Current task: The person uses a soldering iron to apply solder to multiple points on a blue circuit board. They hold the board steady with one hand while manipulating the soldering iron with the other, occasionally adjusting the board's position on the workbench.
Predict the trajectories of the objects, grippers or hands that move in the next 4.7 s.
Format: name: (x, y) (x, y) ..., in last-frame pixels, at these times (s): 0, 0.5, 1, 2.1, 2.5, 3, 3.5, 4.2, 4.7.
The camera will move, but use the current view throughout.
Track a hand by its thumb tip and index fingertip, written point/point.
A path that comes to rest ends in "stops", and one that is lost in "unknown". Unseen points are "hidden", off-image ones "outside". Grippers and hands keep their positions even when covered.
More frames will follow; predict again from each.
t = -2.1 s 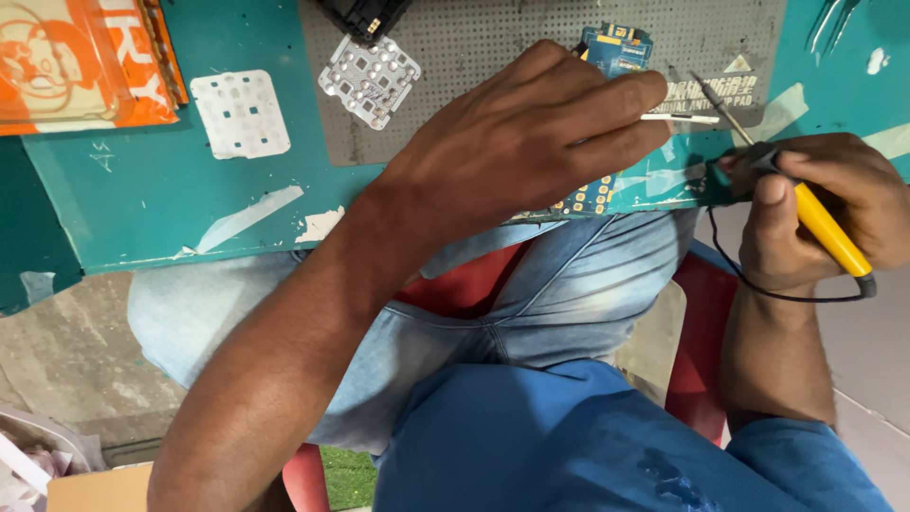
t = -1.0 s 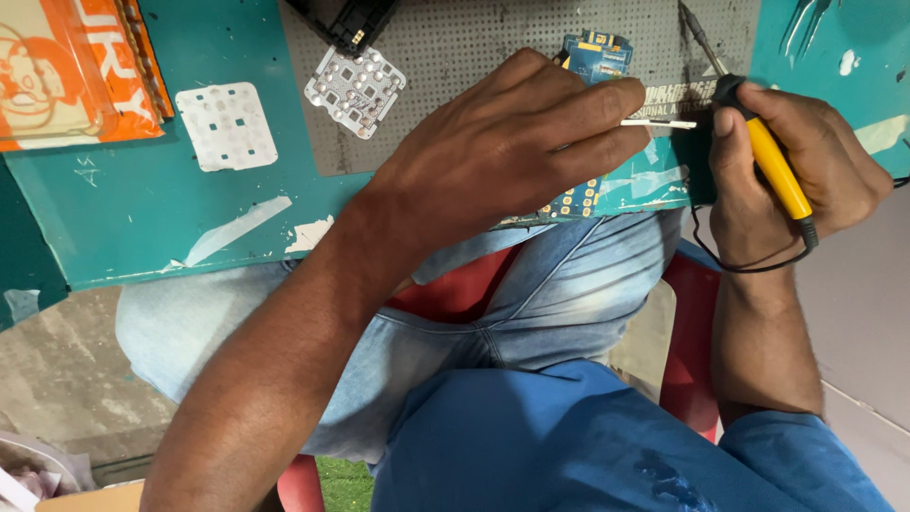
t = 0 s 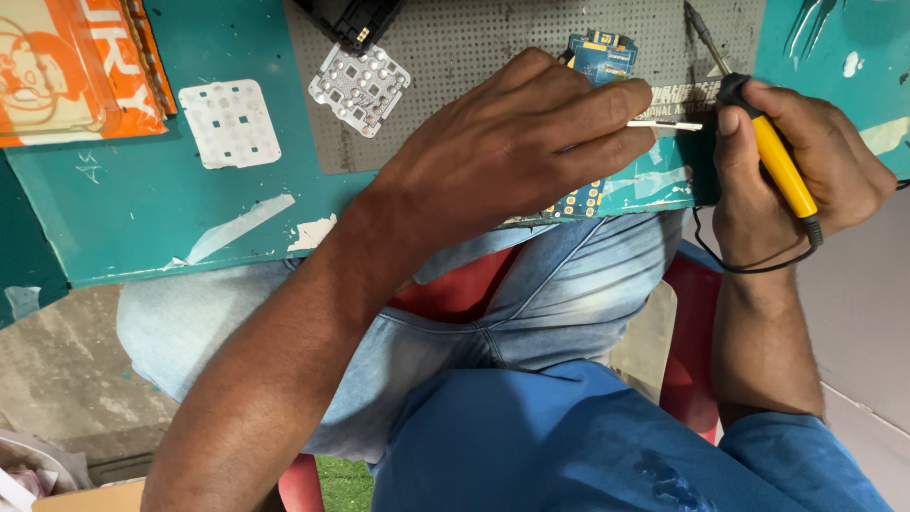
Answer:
yellow-handled soldering iron: (764, 132) (774, 133) (823, 169) (710, 217) stops
thin white stick tool: (664, 125) (665, 126) (663, 112) stops
left hand: (588, 163)/(624, 143) (590, 163)/(625, 143) (585, 158)/(629, 131) (581, 145)/(624, 125) stops
right hand: (738, 124)/(750, 99) (744, 116)/(763, 98) (809, 149)/(816, 131) (661, 197)/(687, 180) stops

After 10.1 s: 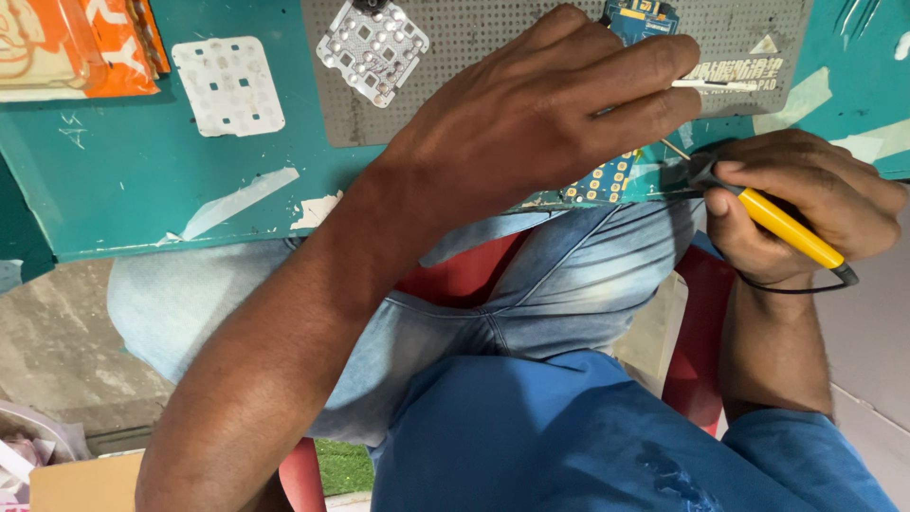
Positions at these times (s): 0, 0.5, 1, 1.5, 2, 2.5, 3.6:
right hand: (698, 179)/(727, 162) (694, 179)/(724, 159) (703, 184)/(729, 162) (703, 181)/(727, 163) (717, 176)/(743, 170) stops

